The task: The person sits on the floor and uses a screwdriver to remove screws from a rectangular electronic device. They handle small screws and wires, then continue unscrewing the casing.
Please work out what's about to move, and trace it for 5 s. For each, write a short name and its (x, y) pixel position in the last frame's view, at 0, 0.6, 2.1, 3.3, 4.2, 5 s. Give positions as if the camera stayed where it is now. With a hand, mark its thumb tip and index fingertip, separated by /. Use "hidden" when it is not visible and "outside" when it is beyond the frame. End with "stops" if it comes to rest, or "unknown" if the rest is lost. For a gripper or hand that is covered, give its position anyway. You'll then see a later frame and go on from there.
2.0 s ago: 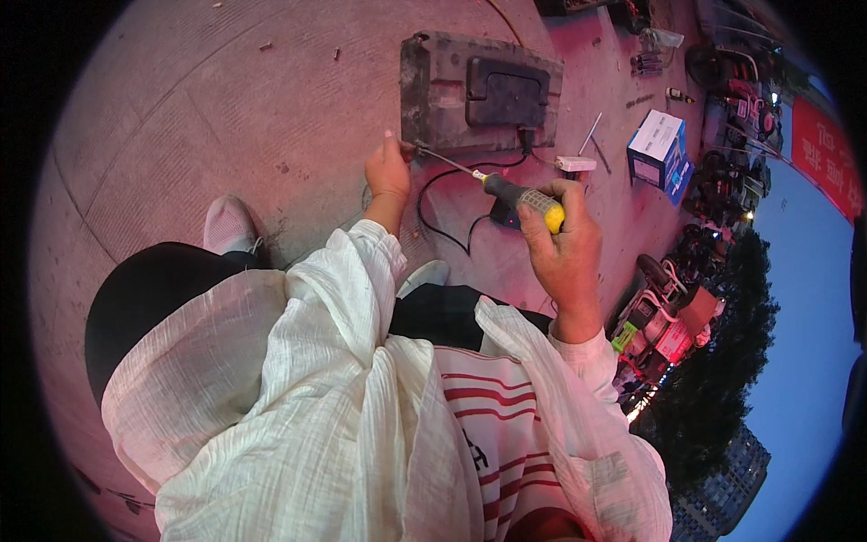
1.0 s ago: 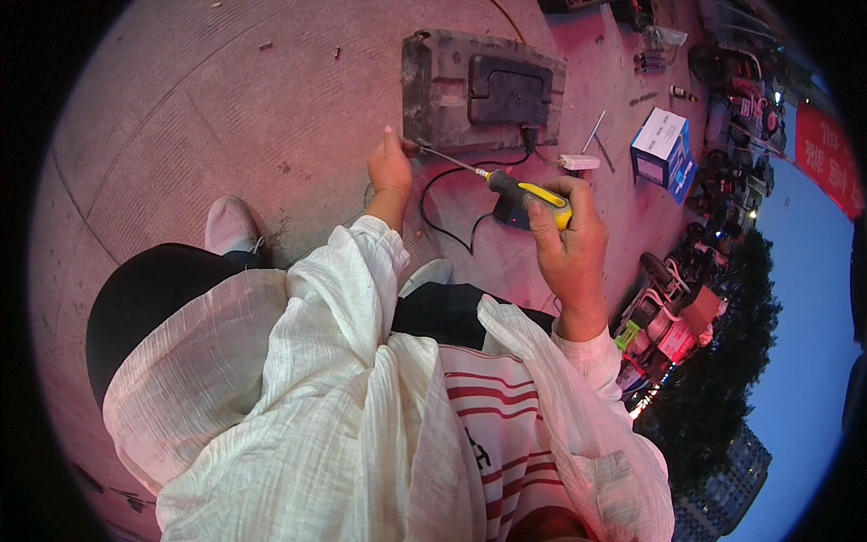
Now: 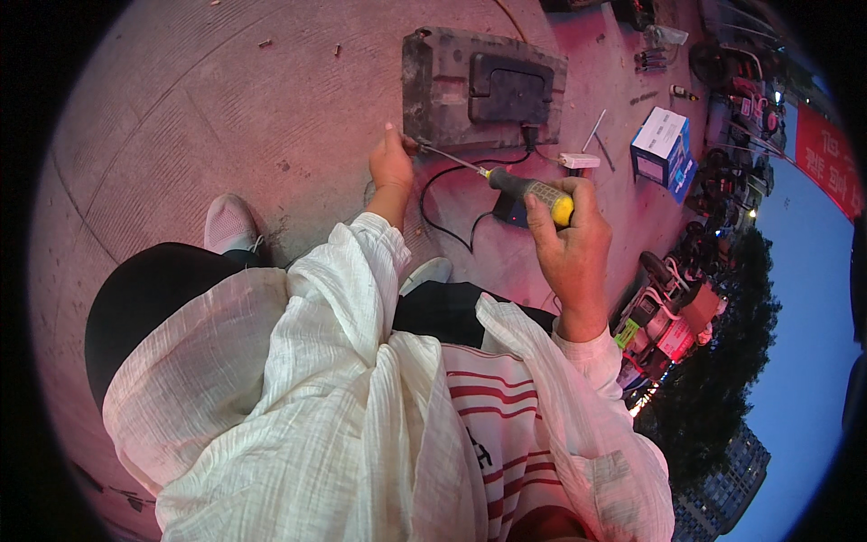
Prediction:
yellow and black screwdriver: (503, 180) (501, 182) (513, 185) (522, 194) (623, 161) (537, 140)
dark rectangular battery case: (484, 88) (488, 93) (488, 93) (496, 92) (502, 100) (520, 104)
left hand: (388, 124)/(412, 144) (367, 135)/(393, 150) (361, 136)/(390, 151) (387, 122)/(418, 140) (395, 98)/(399, 108) (428, 110)/(404, 89)
right hand: (532, 210)/(554, 185) (524, 209)/(551, 191) (523, 207)/(555, 190) (510, 207)/(544, 195) (618, 191)/(610, 178) (527, 156)/(517, 151)

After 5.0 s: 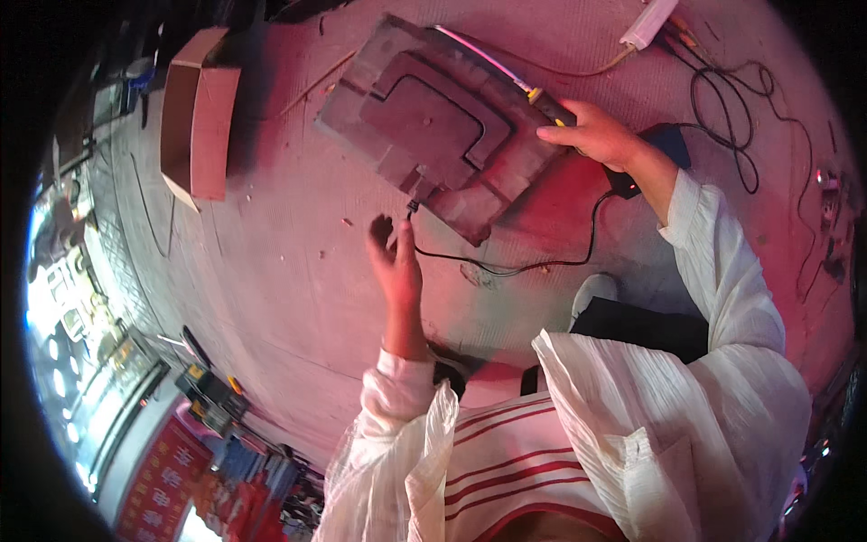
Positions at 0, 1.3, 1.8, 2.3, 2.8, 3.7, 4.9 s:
yellow and black screwdriver: (534, 95) (537, 149) outside (531, 30) (622, 87) (613, 115) (433, 154)
left hand: (400, 224)/(385, 216) (394, 212)/(381, 197) (402, 209)/(406, 206) (366, 185)/(372, 183) (369, 179)/(380, 181) (325, 203)/(324, 195) (357, 223)/(354, 219)
right hand: (536, 132)/(536, 126) (547, 197)/(536, 173) (488, 24)/(486, 10) (539, 65)/(539, 51) (622, 125)/(622, 118) (612, 151)/(610, 140) (416, 155)/(421, 146)

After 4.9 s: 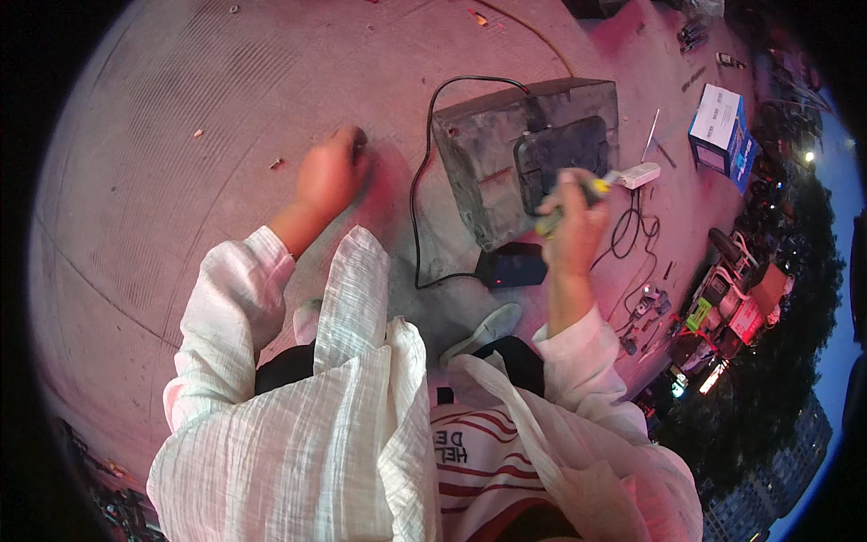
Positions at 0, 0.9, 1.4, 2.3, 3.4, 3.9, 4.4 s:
yellow and black screwdriver: (585, 194) (436, 191) (434, 191) (420, 197) (539, 155) (512, 113) (456, 111)
dark rectangular battery case: (526, 156) (526, 156) (526, 156) (526, 156) (526, 156) (538, 150) (543, 156)
small metal screw: hidden (393, 226) (397, 229) (393, 233) (500, 177) (485, 141) (460, 137)
left hand: (363, 151)/(357, 144) (383, 236)/(385, 217) (391, 239)/(387, 225) (385, 223)/(385, 252) (443, 179)/(422, 150) (488, 182)/(443, 111) (487, 171)/(449, 107)
right hand: (567, 178)/(564, 171) (405, 227)/(409, 228) (408, 229)/(414, 229) (400, 239)/(406, 232) (511, 181)/(510, 181) (494, 146)/(501, 146) (472, 140)/(484, 127)

